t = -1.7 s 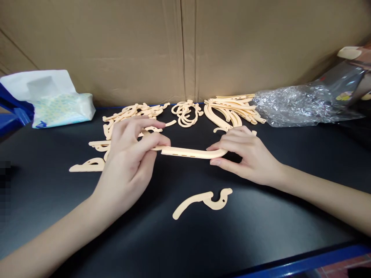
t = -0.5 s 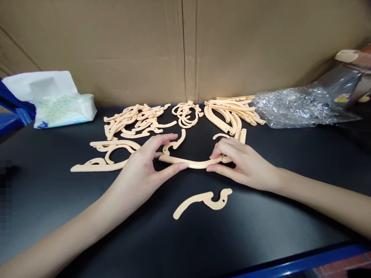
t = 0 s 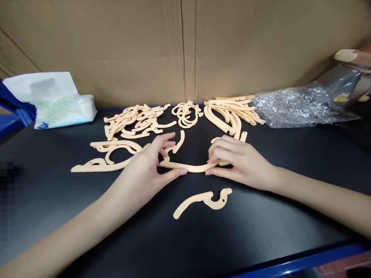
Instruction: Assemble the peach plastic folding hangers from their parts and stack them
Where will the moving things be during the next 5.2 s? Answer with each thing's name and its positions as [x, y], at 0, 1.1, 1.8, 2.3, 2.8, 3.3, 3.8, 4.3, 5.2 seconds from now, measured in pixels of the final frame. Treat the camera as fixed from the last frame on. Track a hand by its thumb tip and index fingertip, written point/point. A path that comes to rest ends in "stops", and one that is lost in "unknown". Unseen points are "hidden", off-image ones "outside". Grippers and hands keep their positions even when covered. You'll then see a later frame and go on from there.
peach folding hanger: [203, 166] [188, 175] [179, 172] [168, 164] [168, 164] [169, 152] [162, 160] [162, 160] [166, 164]
peach notched hanger extension: [204, 198] [204, 200] [221, 184] [217, 183] [235, 176] [237, 144] [238, 159] [235, 161] [235, 171]
left hand: [187, 167]/[175, 137] [184, 166]/[195, 156] [183, 163]/[178, 166] [218, 184]/[217, 192] [253, 171]/[238, 182] [217, 173]/[207, 164] [208, 173]/[204, 177] [211, 171]/[202, 176] [222, 178]/[210, 181]
right hand: [207, 172]/[214, 168] [211, 212]/[206, 190] [238, 191]/[247, 194] [237, 183]/[238, 186] [228, 184]/[214, 167] [231, 147]/[230, 150] [226, 170]/[250, 166] [228, 168]/[247, 170] [229, 176]/[247, 183]

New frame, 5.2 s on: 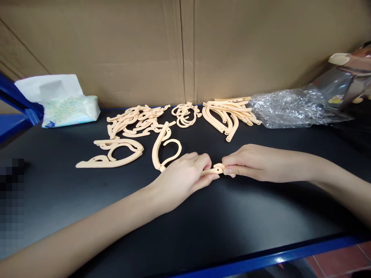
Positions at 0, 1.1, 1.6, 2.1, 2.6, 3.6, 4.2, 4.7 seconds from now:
peach folding hanger: [164, 160] [167, 161] [177, 159] [176, 153] [213, 177] [204, 181] [196, 171] [185, 171]
peach notched hanger extension: [230, 168] [233, 166] [214, 156] [212, 159] [191, 171] [187, 180] [183, 177] [170, 178]
left hand: [217, 175]/[206, 178] [215, 178]/[216, 172] [209, 179]/[226, 170] [208, 173]/[207, 159] [159, 167]/[188, 151] [187, 191]/[198, 155] [184, 186]/[200, 159] [179, 187]/[190, 155]
right hand: [223, 172]/[240, 179] [227, 175]/[240, 173] [237, 157]/[220, 168] [219, 175]/[206, 164] [219, 159]/[209, 161] [215, 203]/[196, 169] [210, 184]/[201, 159] [210, 191]/[197, 156]

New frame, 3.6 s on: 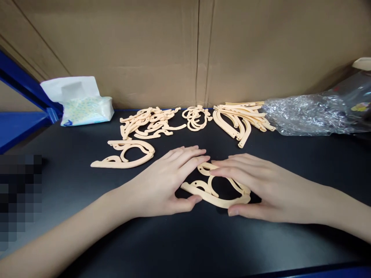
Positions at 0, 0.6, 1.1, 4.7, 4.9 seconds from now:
peach folding hanger: [220, 189] [211, 177] [200, 176] [132, 150] [132, 152]
peach notched hanger extension: [200, 185] [196, 182] [184, 183] hidden hidden
left hand: [200, 197]/[212, 161] [197, 192]/[213, 164] [192, 192]/[204, 160] [126, 158]/[148, 142] [124, 160]/[146, 141]
right hand: [230, 212]/[211, 175] [224, 191]/[214, 165] [224, 199]/[211, 161] [228, 171]/[216, 160] [228, 171]/[216, 160]

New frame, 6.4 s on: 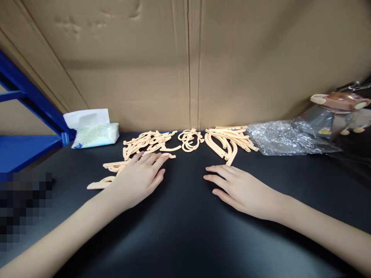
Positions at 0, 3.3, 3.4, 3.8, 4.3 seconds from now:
right hand: [215, 190]/[206, 180] [215, 190]/[202, 166] [215, 190]/[202, 167] [215, 191]/[202, 168] [215, 191]/[201, 170]

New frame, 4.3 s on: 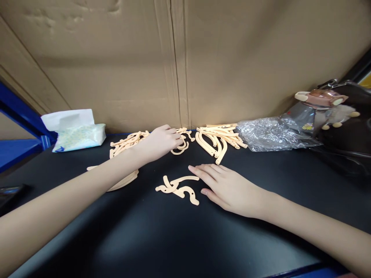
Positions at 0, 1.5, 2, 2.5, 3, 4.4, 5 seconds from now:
peach hanger hook: [181, 139] [178, 175] [179, 176] [179, 178] [180, 178] [185, 201] [185, 201]
peach curved hanger arm: hidden hidden hidden [231, 138] [220, 134] [186, 174] [186, 174]
peach curved hanger arm: hidden hidden hidden hidden hidden [200, 142] [196, 149]
left hand: [176, 140]/[176, 146] [167, 184]/[173, 183] [169, 186]/[175, 186] [169, 188]/[177, 187] [171, 193]/[179, 185] [172, 193]/[180, 183] [165, 181]/[171, 178]
right hand: [204, 190]/[190, 169] [208, 169]/[202, 160] [224, 146]/[223, 140] [232, 138]/[229, 133] [233, 134]/[227, 131] [200, 145]/[206, 146] [201, 152]/[206, 155]

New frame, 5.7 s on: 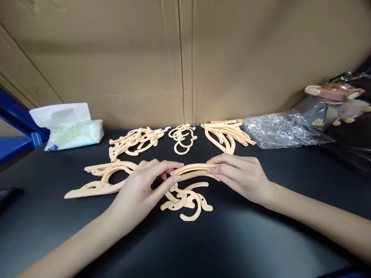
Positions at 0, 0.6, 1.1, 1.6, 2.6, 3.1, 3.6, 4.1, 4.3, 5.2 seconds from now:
peach curved hanger arm: [195, 167] [193, 162] [193, 161] [191, 155] [242, 191] [204, 165] [195, 168] [195, 170] [195, 166] [193, 164]
left hand: [180, 176]/[182, 167] [174, 172]/[177, 164] [171, 171]/[176, 161] [168, 168]/[176, 156] [192, 196]/[190, 187] [178, 179]/[182, 174] [176, 172]/[177, 172] [176, 177]/[176, 175] [176, 173]/[176, 171] [174, 177]/[177, 171]
right hand: [214, 170]/[210, 175] [209, 169]/[204, 164] [210, 166]/[204, 161] [210, 164]/[204, 156] [204, 209]/[192, 197] [212, 171]/[207, 164] [211, 167]/[207, 170] [213, 183]/[208, 172] [213, 177]/[208, 169] [215, 163]/[206, 162]

